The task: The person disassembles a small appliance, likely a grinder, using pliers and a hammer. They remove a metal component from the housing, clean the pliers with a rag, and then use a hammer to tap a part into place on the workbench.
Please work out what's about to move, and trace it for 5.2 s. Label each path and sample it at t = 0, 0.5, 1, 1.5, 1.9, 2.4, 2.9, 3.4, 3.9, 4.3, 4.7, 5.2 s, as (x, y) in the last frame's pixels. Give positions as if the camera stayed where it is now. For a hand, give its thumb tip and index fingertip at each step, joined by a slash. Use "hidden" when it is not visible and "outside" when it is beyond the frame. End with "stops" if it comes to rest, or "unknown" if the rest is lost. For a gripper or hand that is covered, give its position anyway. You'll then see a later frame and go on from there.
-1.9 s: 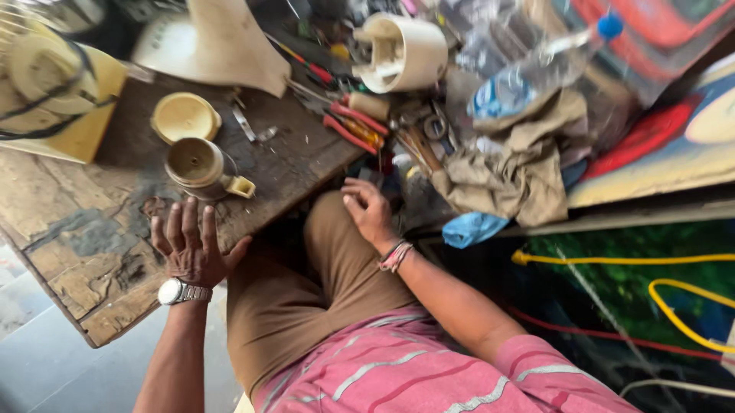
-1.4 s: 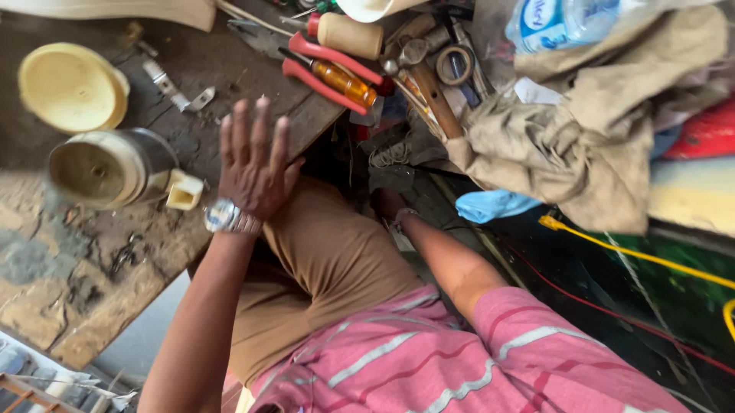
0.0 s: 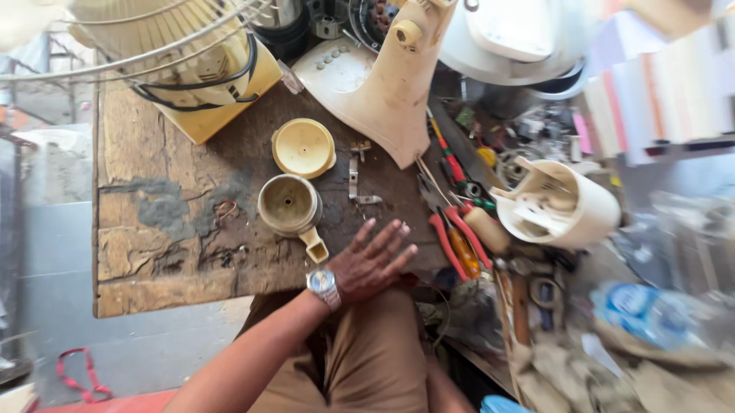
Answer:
grey metal spool-shaped stand: hidden (443, 265) (369, 176) (324, 169) stops
left hand: (397, 273)/(414, 246) (234, 176)/(187, 154) (231, 202)/(178, 174) (202, 230)/(152, 215) (212, 225)/(166, 206) (212, 231)/(164, 211) (215, 236)/(170, 216) (217, 234)/(173, 214) (214, 234)/(173, 215) (217, 237)/(177, 216) stops
right hand: (404, 280)/(406, 275) (454, 263)/(455, 254) (384, 152)/(383, 143) (342, 205)/(335, 188) (365, 279)/(365, 271) (321, 248)/(327, 235) (321, 241)/(336, 207) (324, 249)/(331, 214) (332, 248)/(335, 218) (326, 261)/(321, 236) (332, 229)/(330, 205) (337, 230)/(332, 210)

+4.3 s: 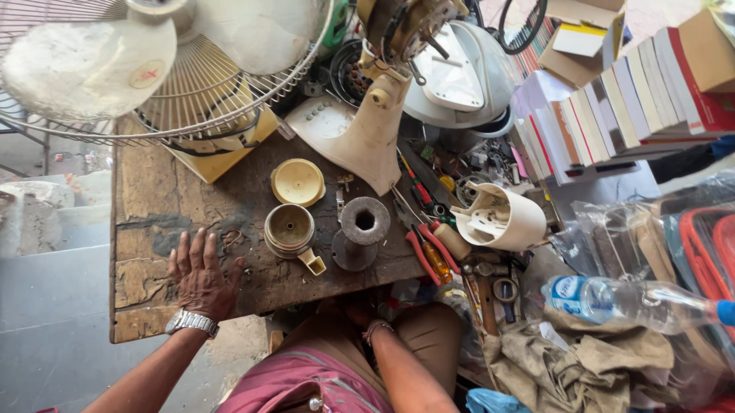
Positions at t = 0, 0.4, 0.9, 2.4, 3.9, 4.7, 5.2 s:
right hand: (336, 310)/(339, 282) (351, 279)/(355, 254) (355, 281)/(356, 259) (320, 276)/(314, 274) (339, 280)/(345, 270) (339, 278)/(341, 264) (339, 277)/(341, 262)

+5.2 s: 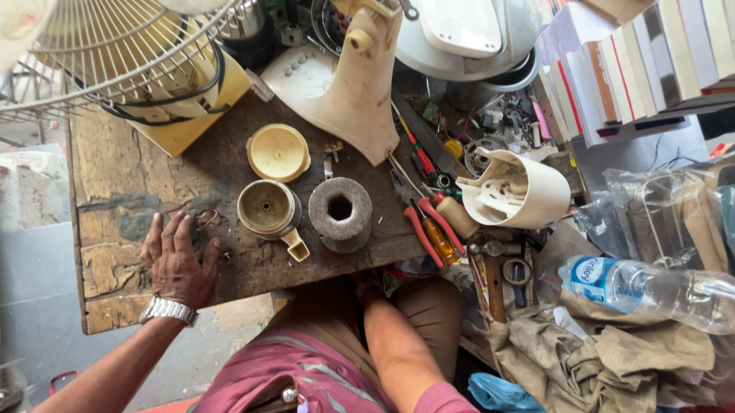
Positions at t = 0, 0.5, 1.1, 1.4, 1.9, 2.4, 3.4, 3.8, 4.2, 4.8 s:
steel grinder jar with cream handle: (269, 210) (269, 210) (269, 210) (269, 210) (269, 210) (269, 210) (269, 210) (269, 210) (206, 230) (311, 194)
left hand: (215, 243)/(186, 215) (213, 240)/(183, 214) (204, 234)/(167, 206) (209, 227)/(172, 202) (211, 219)/(178, 195) (207, 217)/(178, 194) (232, 236)/(196, 200) (276, 226)/(221, 170) (235, 252)/(148, 199) (330, 246)/(203, 129)
right hand: (336, 248)/(339, 232) (335, 251)/(337, 233) (341, 262)/(351, 261) (345, 274)/(352, 272) (402, 331)/(399, 339) (404, 331)/(403, 342) (411, 320)/(408, 330) (414, 322)/(412, 331) (410, 319)/(408, 330) (408, 318)/(407, 330)

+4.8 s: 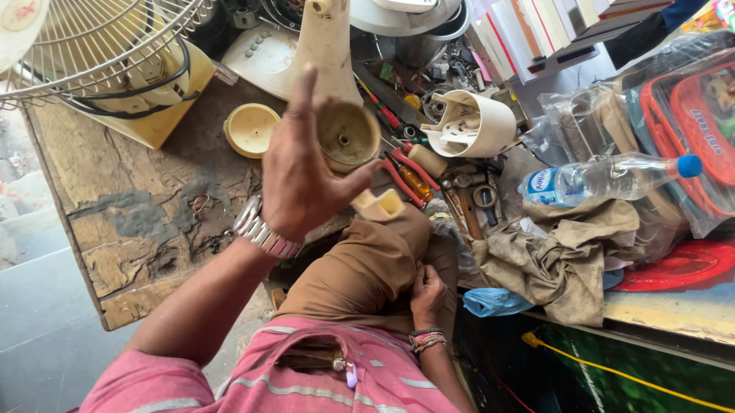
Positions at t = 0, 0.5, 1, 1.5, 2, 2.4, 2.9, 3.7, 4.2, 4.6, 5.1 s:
white plastic motor housing: (471, 125) (471, 125) (471, 125) (471, 125) (544, 76) (530, 48) (502, 71) stops
small oil bottle with red cap: (426, 159) (426, 159) (426, 159) (426, 159) (426, 159) (426, 159) (426, 159) (474, 146) (460, 140) stops
steel punch rod: hidden hidden hidden hidden hidden hidden hidden hidden hidden (496, 189) (512, 185)
left hand: (379, 160)/(302, 59) (296, 177)/(229, 142) (299, 219)/(267, 187) (299, 214)/(270, 185) (299, 209)/(274, 181) stops
right hand: (420, 261)/(420, 273) (420, 262)/(419, 273) (433, 250)/(433, 256) (481, 158)/(470, 136) (546, 107)/(561, 102) (522, 66)/(540, 63) (494, 101)/(511, 85) (463, 153)/(491, 131) (477, 153)/(494, 146) (497, 213)/(506, 203) (517, 195)/(527, 193)

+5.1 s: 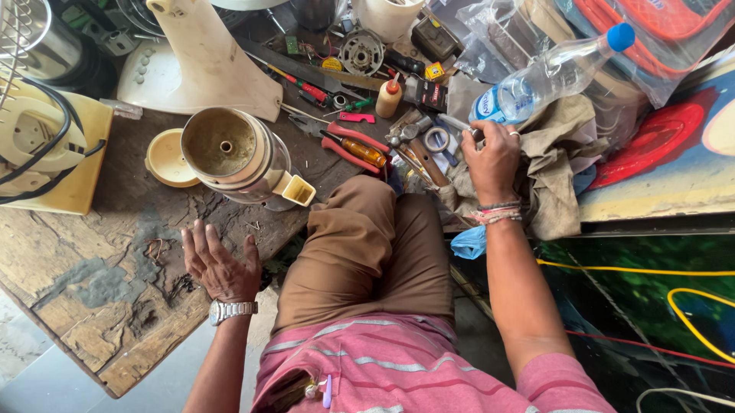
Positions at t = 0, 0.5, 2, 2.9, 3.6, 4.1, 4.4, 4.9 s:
steel punch rod: (457, 124) (366, 122) (328, 113) stops
ball-peen hammer with wooden handle: (420, 154) (420, 154) (420, 154) (418, 138) (274, 235) (282, 240) stops
khaki cloth rag: (544, 166) (544, 166) (544, 166) (544, 166) (472, 198) (463, 201) (639, 104) (538, 141)
left hand: (248, 238)/(209, 226) (248, 235)/(211, 223) (249, 240)/(213, 226) (247, 241)/(213, 227) (265, 252)/(213, 228) (268, 246)/(220, 223) stops
right hand: (466, 132)/(475, 126) (378, 131)/(383, 119) (370, 171)/(368, 146) (428, 152)/(436, 133) (295, 250)/(276, 236) (485, 209)/(482, 163) (634, 142)/(648, 132) (490, 163)/(500, 156)

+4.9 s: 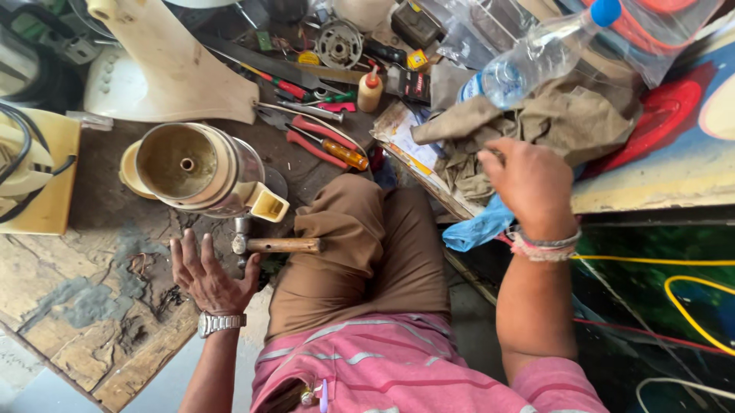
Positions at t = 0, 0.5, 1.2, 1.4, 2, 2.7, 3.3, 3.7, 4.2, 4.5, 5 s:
steel punch rod: (312, 111) (312, 111) (312, 111) (306, 113) (296, 232) (52, 173) (108, 127) (115, 118) (116, 115) (114, 117) (131, 113)
ball-peen hammer with wooden handle: (273, 244) (273, 244) (273, 244) (273, 244) (273, 244) (248, 253) (269, 97) outside outside outside hidden
left hand: (255, 252)/(207, 234) (239, 251)/(200, 236) (243, 252)/(205, 237) (247, 253)/(211, 237) (304, 276)/(275, 246) (88, 205)/(51, 168) (139, 155)/(117, 120) (147, 152)/(130, 114) (150, 148)/(128, 108) (149, 148)/(129, 114) (162, 145)/(134, 105)
right hand: (481, 159)/(490, 151) (297, 180)/(291, 170) (343, 123)/(337, 114) (333, 127)/(324, 111) (306, 216)/(310, 203) (274, 260)/(267, 249) (317, 196)/(300, 122) (121, 6)/outside (36, 29)/outside outside (73, 23)/outside

